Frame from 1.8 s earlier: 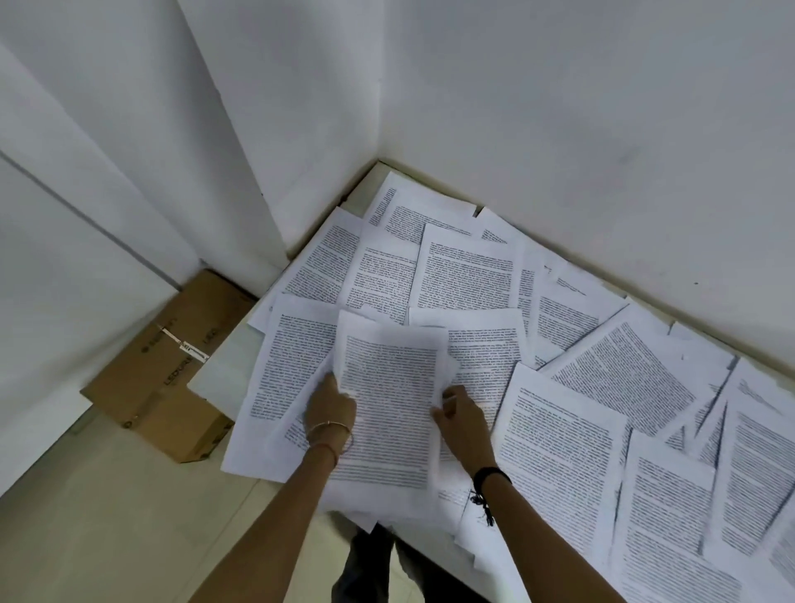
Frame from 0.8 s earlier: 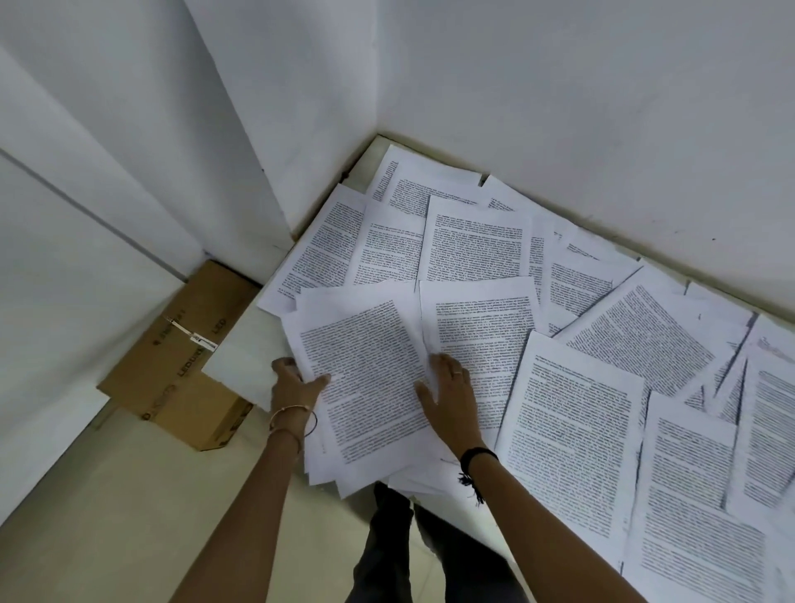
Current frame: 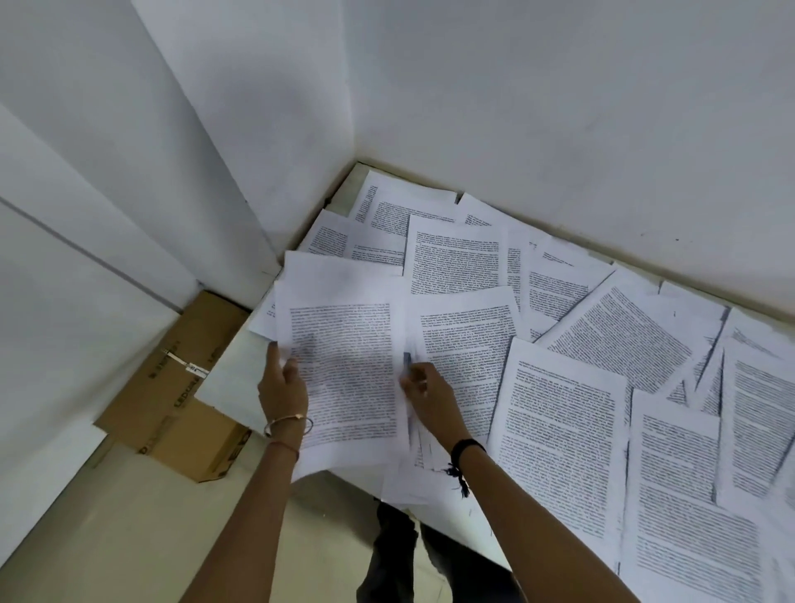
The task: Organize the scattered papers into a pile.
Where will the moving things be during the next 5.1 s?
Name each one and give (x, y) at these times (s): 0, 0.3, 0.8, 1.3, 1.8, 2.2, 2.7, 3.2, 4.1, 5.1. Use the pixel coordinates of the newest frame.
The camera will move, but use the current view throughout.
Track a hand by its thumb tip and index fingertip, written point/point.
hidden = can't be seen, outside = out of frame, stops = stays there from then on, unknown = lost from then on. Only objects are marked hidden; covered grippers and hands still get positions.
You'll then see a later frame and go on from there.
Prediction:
stack of printed papers: (344, 367) (331, 357) (340, 394) (350, 380) (337, 377) (315, 400) (343, 388) (271, 409) (318, 393) (329, 374)
printed paper sheets: (466, 361) (468, 372) (460, 369) (461, 315) (448, 285) (388, 340) hidden hidden hidden hidden
printed paper sheets: (376, 252) (376, 252) (376, 252) (376, 252) (376, 252) (376, 252) (376, 252) (376, 252) (406, 307) (436, 274)
left hand: (290, 362)/(272, 339) (280, 350)/(262, 327) (290, 381)/(278, 357) (299, 366)/(290, 345) (285, 369)/(274, 349) (293, 371)/(292, 362) (312, 389)/(299, 368) (214, 409)/(204, 396) (267, 386)/(262, 374) (281, 373)/(275, 367)
right hand: (399, 379)/(405, 376) (458, 386)/(489, 359) (486, 371)/(507, 364) (489, 314)/(507, 314) (487, 297)/(485, 298) (430, 338)/(429, 330) (382, 362)/(399, 337) (385, 358)/(434, 331) (438, 353)/(438, 352) (484, 291)/(479, 291)

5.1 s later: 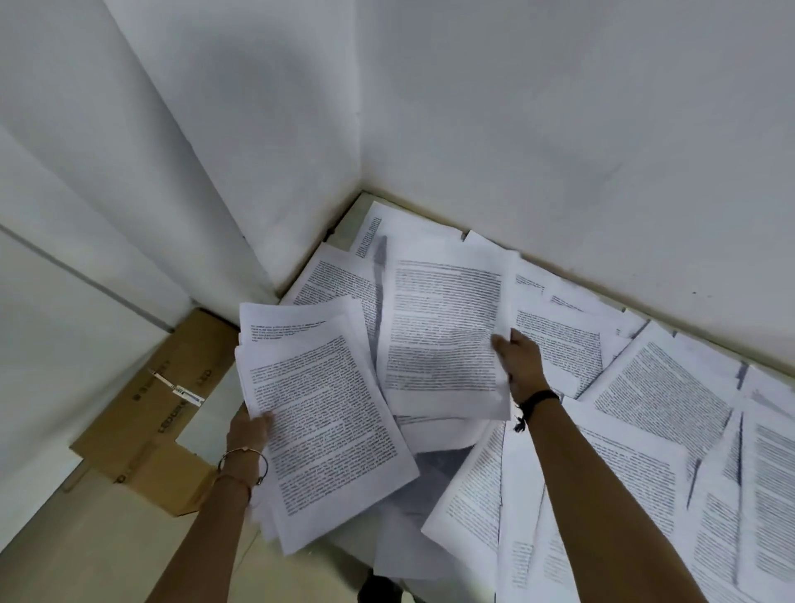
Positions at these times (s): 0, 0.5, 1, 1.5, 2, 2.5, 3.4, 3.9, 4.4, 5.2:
stack of printed papers: (323, 420) (304, 453) (333, 430) (337, 440) (363, 439) (336, 433) (424, 457) (456, 424) (482, 407) (426, 428)
printed paper sheets: (445, 329) (365, 377) hidden hidden hidden hidden hidden hidden hidden hidden
printed paper sheet: (333, 283) (333, 283) (333, 283) (333, 283) (333, 283) (333, 283) (380, 324) (344, 350) (332, 337) (426, 426)
left hand: (271, 419)/(265, 410) (275, 413)/(279, 413) (302, 423)/(300, 413) (294, 432)/(290, 430) (345, 436)/(337, 411) (307, 433)/(306, 408) (327, 375)/(319, 400) (314, 408)/(310, 402) (304, 371)/(297, 356) (364, 432)/(362, 407)
right hand: (492, 340)/(486, 339) (426, 365)/(428, 345) (375, 405)/(382, 366) (413, 423)/(412, 399) (417, 420)/(434, 404) (421, 400)/(401, 403) (463, 452)/(465, 423) (497, 428)/(489, 436) (527, 431)/(528, 441) (480, 430)/(505, 394)

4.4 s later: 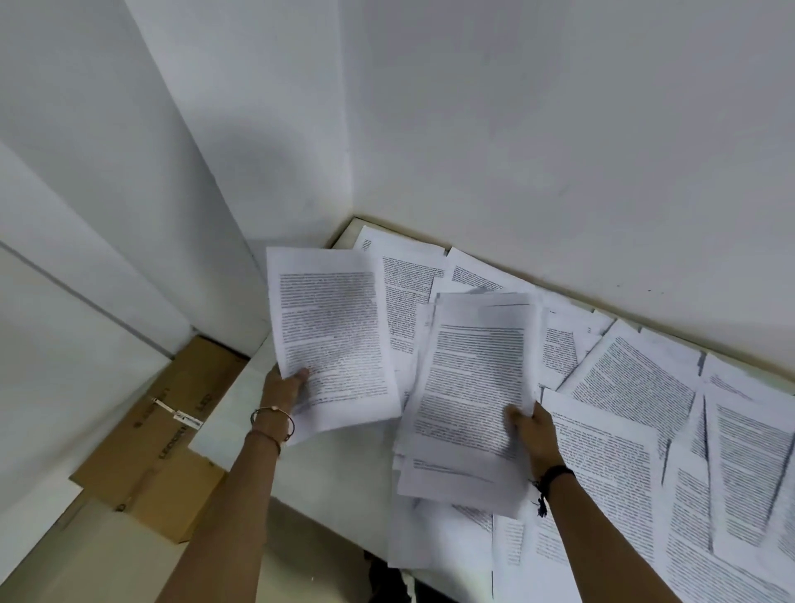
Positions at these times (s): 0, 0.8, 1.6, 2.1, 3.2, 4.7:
stack of printed papers: (470, 398) (420, 421) (403, 426) (396, 425) (411, 380) (413, 391)
printed paper sheet: (333, 338) (424, 412) (376, 416) (386, 413) hidden hidden
left hand: (307, 373)/(301, 361) (364, 428)/(361, 407) (400, 386)/(404, 389) (335, 401)/(300, 393) (370, 378)/(368, 376) (347, 389)/(377, 402)
right hand: (512, 418)/(511, 424) (469, 420)/(490, 386) (469, 402)/(457, 402) (440, 404)/(447, 404) (512, 375)/(483, 373) (445, 439)/(445, 424)

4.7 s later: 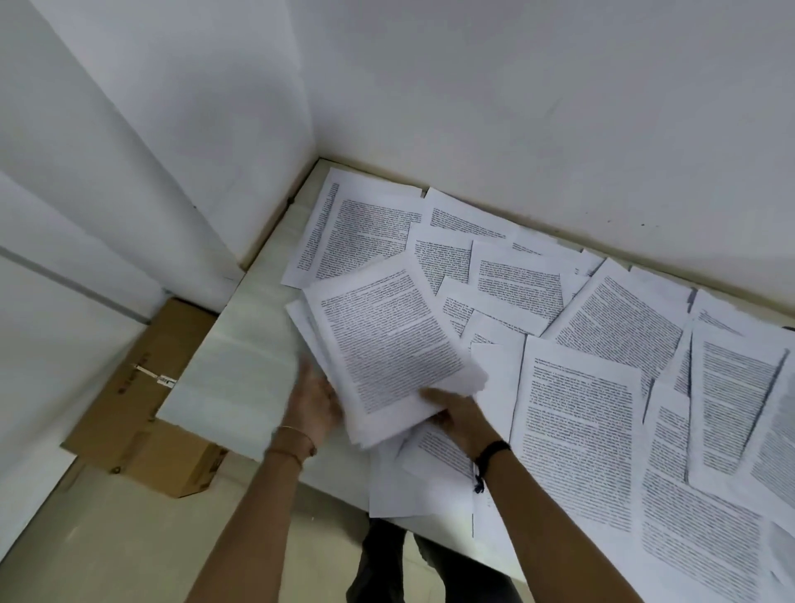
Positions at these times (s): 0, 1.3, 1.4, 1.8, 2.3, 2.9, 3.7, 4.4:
stack of printed papers: (388, 346) (392, 397) (389, 396) (389, 391) (369, 332) (408, 353) (323, 373) (291, 375)
left hand: (315, 349)/(350, 359) (340, 325)/(338, 328) (340, 327)/(329, 325) (350, 334)/(327, 313) (337, 336)/(339, 336) (351, 372)/(351, 363) (299, 395)/(288, 373) (245, 367)/(217, 342)
right hand: (423, 392)/(424, 376) (429, 316)/(428, 311) (425, 320)/(425, 311) (413, 310)/(415, 300) (420, 338)/(422, 334) (464, 358)/(456, 353) (374, 373)/(376, 371) (371, 358)/(368, 368)

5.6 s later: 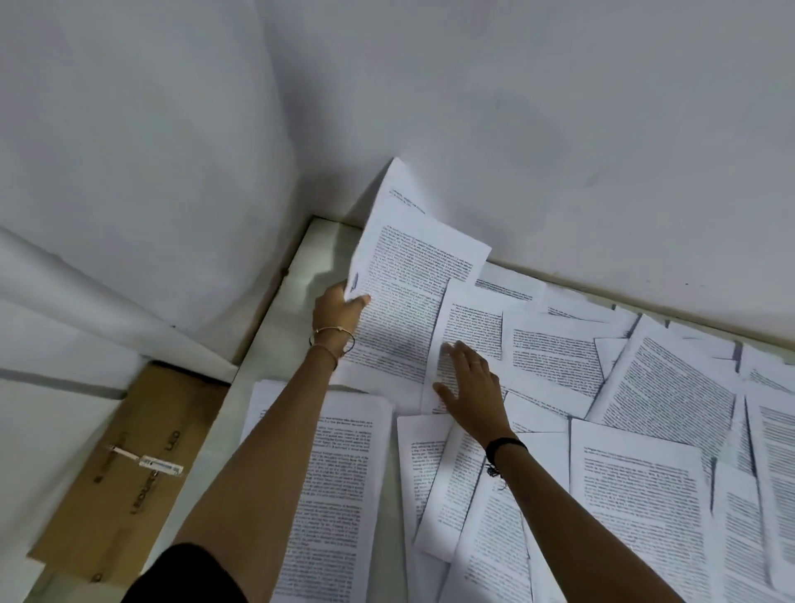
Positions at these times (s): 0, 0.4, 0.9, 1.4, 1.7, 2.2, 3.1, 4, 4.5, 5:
bundle of printed papers: (404, 296) (407, 302) (426, 390) (455, 461) (466, 491) (476, 506) (396, 548) (341, 575) outside (319, 568)
printed paper sheets: (497, 516) (497, 516) (497, 516) (497, 516) (497, 516) (497, 516) (562, 556) (545, 562) (512, 559) (495, 563)
left hand: (368, 296)/(362, 291) (373, 290)/(354, 290) (373, 366)/(361, 367) (389, 422)/(389, 407) (416, 454)/(406, 429) (392, 462)/(381, 433) (321, 499)/(312, 472) (277, 526)/(272, 502) (243, 586)/(240, 568) (258, 550)/(237, 530)
right hand: (436, 383)/(448, 343) (459, 326)/(437, 327) (448, 390)/(454, 382) (494, 414)/(491, 409) (507, 464)/(505, 439) (559, 545)/(587, 507) (504, 474)/(512, 420) (519, 498)/(489, 485) (461, 491)/(434, 500) (461, 441)/(445, 446)

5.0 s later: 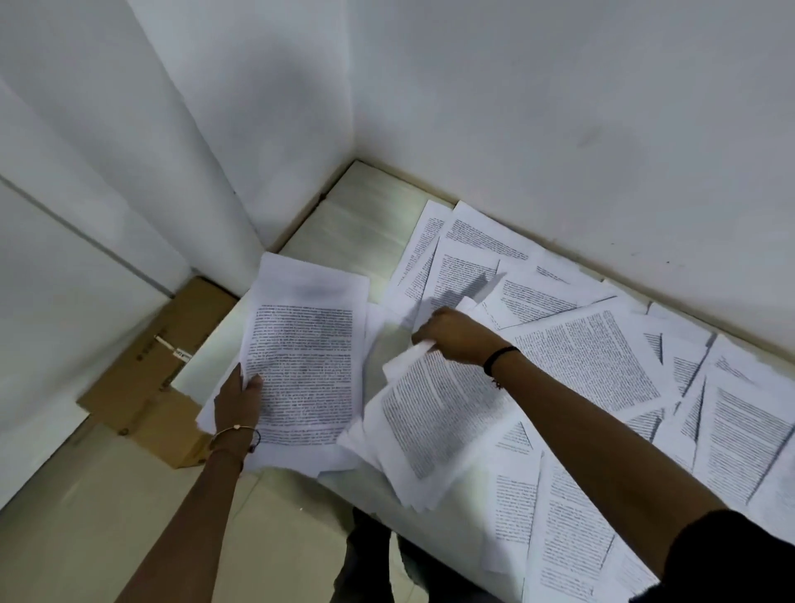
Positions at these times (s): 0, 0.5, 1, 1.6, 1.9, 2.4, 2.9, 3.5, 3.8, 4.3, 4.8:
bundle of printed papers: (302, 367) (357, 370) (405, 361) (410, 357) (430, 308) (492, 386) (498, 380) (468, 347) (455, 350) (491, 346) (487, 379)
printed paper sheets: (435, 416) (447, 294) hidden hidden hidden hidden hidden hidden hidden hidden hidden
left hand: (259, 378)/(247, 366) (335, 364)/(333, 346) (350, 352)/(346, 351) (389, 364)/(386, 357) (420, 334)/(409, 323) (403, 342)/(401, 334) (433, 358)/(418, 334) (437, 374)/(423, 369) (411, 370)/(395, 373) (465, 392)/(469, 392) (416, 366)/(405, 334)
right hand: (434, 341)/(420, 345) (492, 291)/(496, 297) (472, 365)/(485, 348) (457, 362)/(456, 349) (512, 351)/(510, 360) (581, 420)/(582, 408) (576, 403)/(578, 408) (538, 378)/(535, 383) (509, 396)/(516, 432) (523, 392)/(531, 375) (564, 381)/(565, 396)

